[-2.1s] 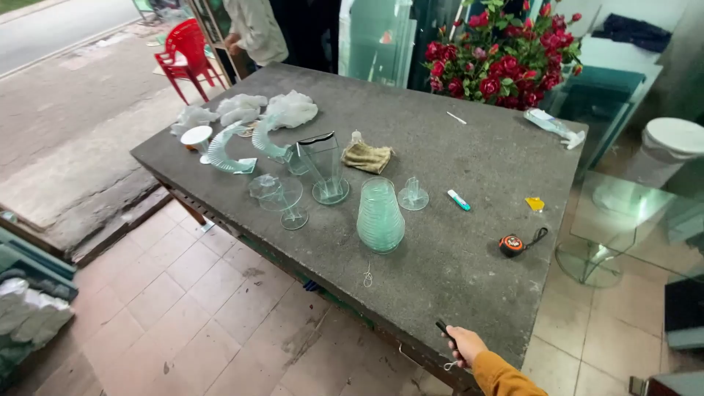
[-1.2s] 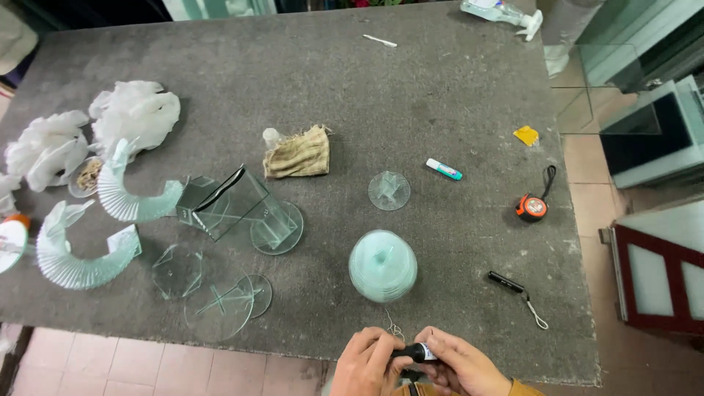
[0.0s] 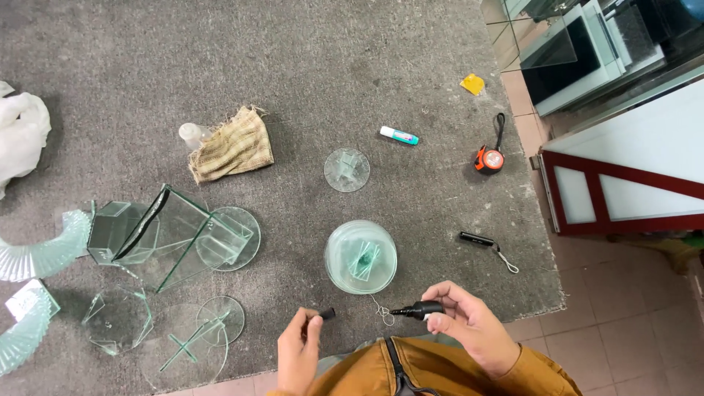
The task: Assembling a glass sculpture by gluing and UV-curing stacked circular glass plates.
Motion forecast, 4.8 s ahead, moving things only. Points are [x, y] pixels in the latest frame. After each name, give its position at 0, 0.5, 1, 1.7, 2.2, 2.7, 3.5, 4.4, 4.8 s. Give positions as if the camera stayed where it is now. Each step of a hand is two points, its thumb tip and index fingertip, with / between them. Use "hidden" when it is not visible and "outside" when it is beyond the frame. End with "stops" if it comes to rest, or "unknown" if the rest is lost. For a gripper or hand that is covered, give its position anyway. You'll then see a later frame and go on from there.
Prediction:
black glue bottle: [422, 310] [460, 287] [465, 264] [396, 260] [396, 258] [394, 258] [392, 259] [390, 258] [386, 258]
round glass plate with spacer: [364, 261] [364, 261] [369, 261] [273, 302] [283, 299] [285, 301] [284, 309] stops
left hand: [318, 319]/[320, 329] [321, 303]/[306, 290] [388, 299]/[368, 228] [304, 317]/[236, 286] [313, 316]/[245, 282] [315, 320]/[248, 286] [315, 326]/[248, 293] [317, 328]/[252, 295] [319, 329]/[254, 295]
right hand: [429, 319]/[425, 304] [472, 295]/[460, 280] [483, 261]/[466, 257] [395, 266]/[393, 251] [393, 265]/[391, 250] [389, 264]/[387, 251] [387, 265]/[385, 250] [381, 268]/[378, 251] [381, 265]/[376, 248]

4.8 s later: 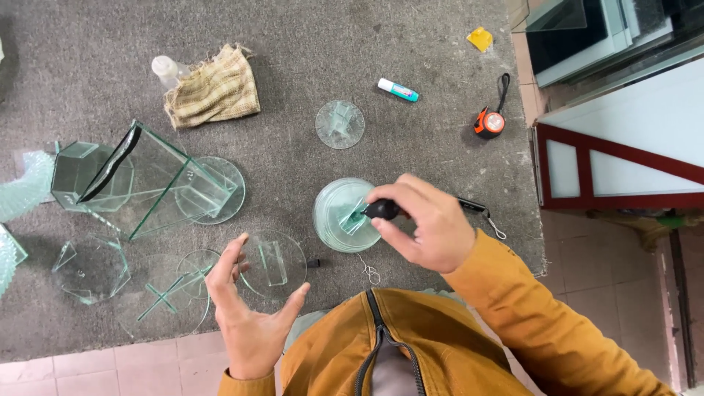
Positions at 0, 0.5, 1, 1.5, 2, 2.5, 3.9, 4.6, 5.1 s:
black glue bottle: [381, 210] [384, 200] [377, 200] [379, 201] [381, 200] [396, 194] [419, 194] [436, 192] [432, 200]
round glass plate with spacer: [272, 264] [271, 263] [271, 267] [271, 267] [273, 267] [280, 264] [315, 243] [366, 211] [366, 213]
left hand: [305, 281]/[236, 243] [305, 282]/[236, 245] [305, 286]/[237, 249] [306, 286]/[237, 249] [307, 287]/[238, 251] [312, 285]/[246, 246] [344, 270]/[289, 214] [387, 238]/[363, 181] [373, 249]/[374, 180]
right hand: [375, 217]/[371, 199] [374, 212]/[372, 194] [368, 211]/[367, 197] [371, 211]/[369, 196] [369, 213]/[368, 198] [394, 198]/[389, 189] [429, 189]/[417, 186] [446, 203]/[425, 183] [408, 206]/[417, 206]

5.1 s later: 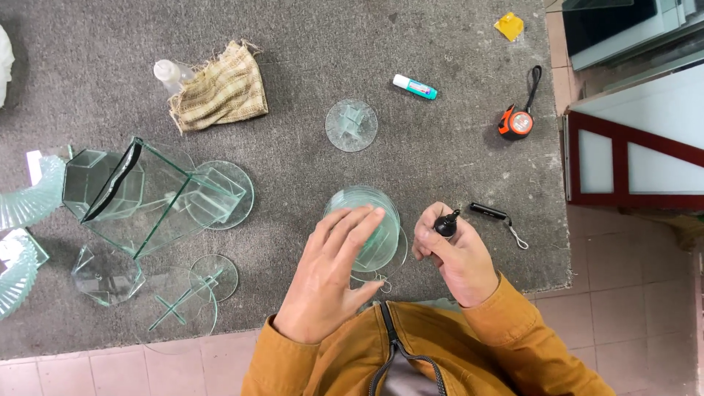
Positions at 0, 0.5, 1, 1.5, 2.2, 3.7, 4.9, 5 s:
black glue bottle: [445, 224] [439, 234] [437, 237] [435, 238] [437, 235] [435, 246] stops
left hand: [379, 281]/[379, 212] [358, 274]/[383, 205] [351, 275]/[385, 204] [362, 272]/[390, 202] [391, 261]/[358, 204] [365, 270]/[390, 201] [350, 286]/[315, 203] [352, 284]/[321, 211]
right hand: [418, 230]/[428, 230] [400, 238]/[425, 237] [398, 241]/[424, 243] [397, 238]/[423, 244] [398, 234]/[425, 238] [397, 247]/[423, 251] stops

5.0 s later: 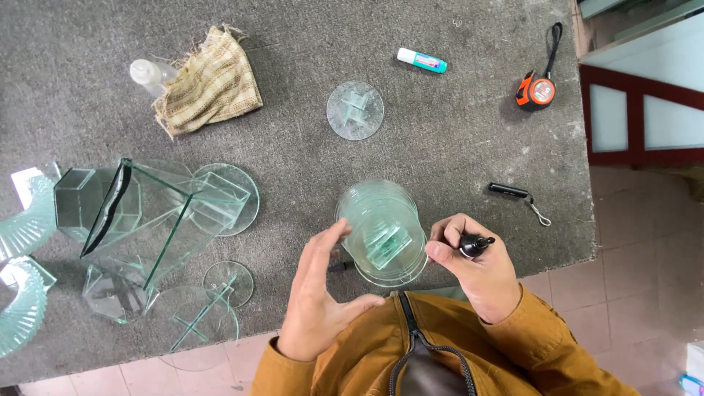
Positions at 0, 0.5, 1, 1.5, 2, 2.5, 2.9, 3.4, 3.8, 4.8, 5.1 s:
black UV flashlight: [508, 190] [508, 190] [508, 190] [508, 190] [508, 190] [508, 190] [508, 190] [508, 190] [508, 190] [510, 188] [508, 175]
black glue bottle: [473, 245] [473, 243] [474, 243] [503, 233] [454, 319] [434, 362] [437, 357] [425, 356] [404, 342] [311, 285] [289, 310]
small black bottle cap: [340, 266] [340, 266] [340, 266] [340, 266] [347, 320] [372, 373] [398, 366] [390, 368] [374, 358] [298, 283] [282, 294]
left hand: [386, 298]/[342, 221] [386, 286]/[357, 228] [386, 287]/[357, 228] [332, 285]/[321, 265] [352, 321]/[347, 310] [385, 372]/[378, 353] [408, 373]/[396, 354] [400, 376]/[386, 359] [379, 361]/[369, 350] [328, 282]/[295, 257] [415, 299]/[345, 220]
right hand: [428, 248]/[456, 250] [428, 245]/[457, 248] [428, 244]/[457, 248] [474, 238]/[480, 236] [455, 326]/[450, 302] [426, 379]/[424, 339] [428, 368]/[433, 326] [425, 357]/[429, 338] [409, 352]/[410, 322] [515, 198]/[526, 178] [513, 184]/[508, 188]

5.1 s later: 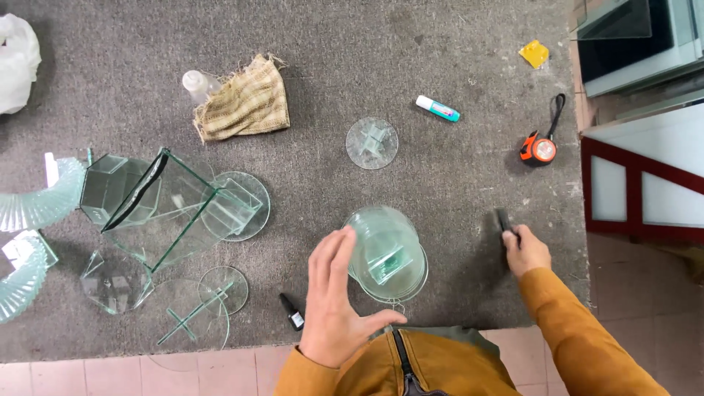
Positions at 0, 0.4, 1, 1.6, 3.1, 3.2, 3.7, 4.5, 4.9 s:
black UV flashlight: [506, 225] [486, 225] [473, 230] [473, 231] [525, 230] [526, 234] [574, 293] [435, 290] [411, 288]
left hand: [406, 320]/[350, 235] [396, 295]/[353, 243] [398, 302]/[352, 249] [397, 299]/[350, 249] [380, 294]/[362, 261] [392, 297]/[385, 273] [398, 302]/[401, 289] [415, 309]/[376, 242] [414, 307]/[382, 243]
right hand: [509, 234]/[504, 237] [452, 249]/[467, 258] [435, 259]/[459, 256] [434, 260]/[460, 256] [527, 234]/[537, 221] [524, 239]/[527, 231] [584, 271]/[554, 289] [448, 288]/[431, 261] [427, 289]/[413, 266]

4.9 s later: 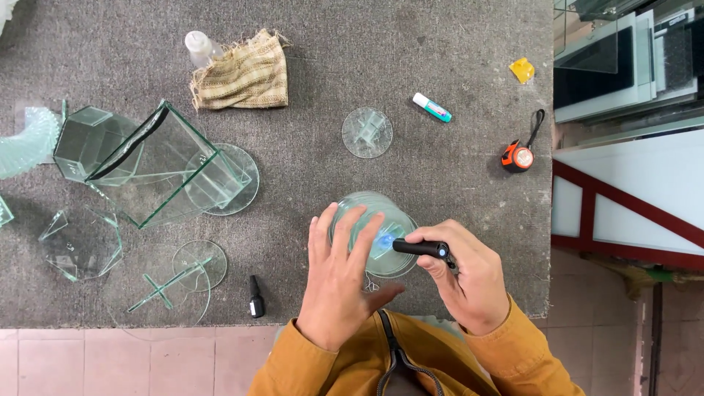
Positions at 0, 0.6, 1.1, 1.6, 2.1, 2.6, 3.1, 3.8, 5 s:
black UV flashlight: [421, 247] [420, 246] [420, 247] [421, 246] [418, 247] [420, 246] [422, 246] [436, 292] [426, 264]
left hand: [403, 285]/[381, 219] [403, 284]/[380, 216] [404, 284]/[379, 215] [404, 284]/[379, 213] [402, 283]/[377, 211] [404, 283]/[377, 213] [401, 284]/[370, 211] [391, 287]/[349, 215] [392, 275]/[361, 215]
right hand: [426, 259]/[411, 240] [424, 257]/[410, 239] [424, 257]/[411, 240] [425, 258]/[411, 240] [422, 259]/[408, 240] [422, 257]/[410, 240] [425, 257]/[412, 239] [427, 311]/[422, 286] [421, 279]/[417, 258]

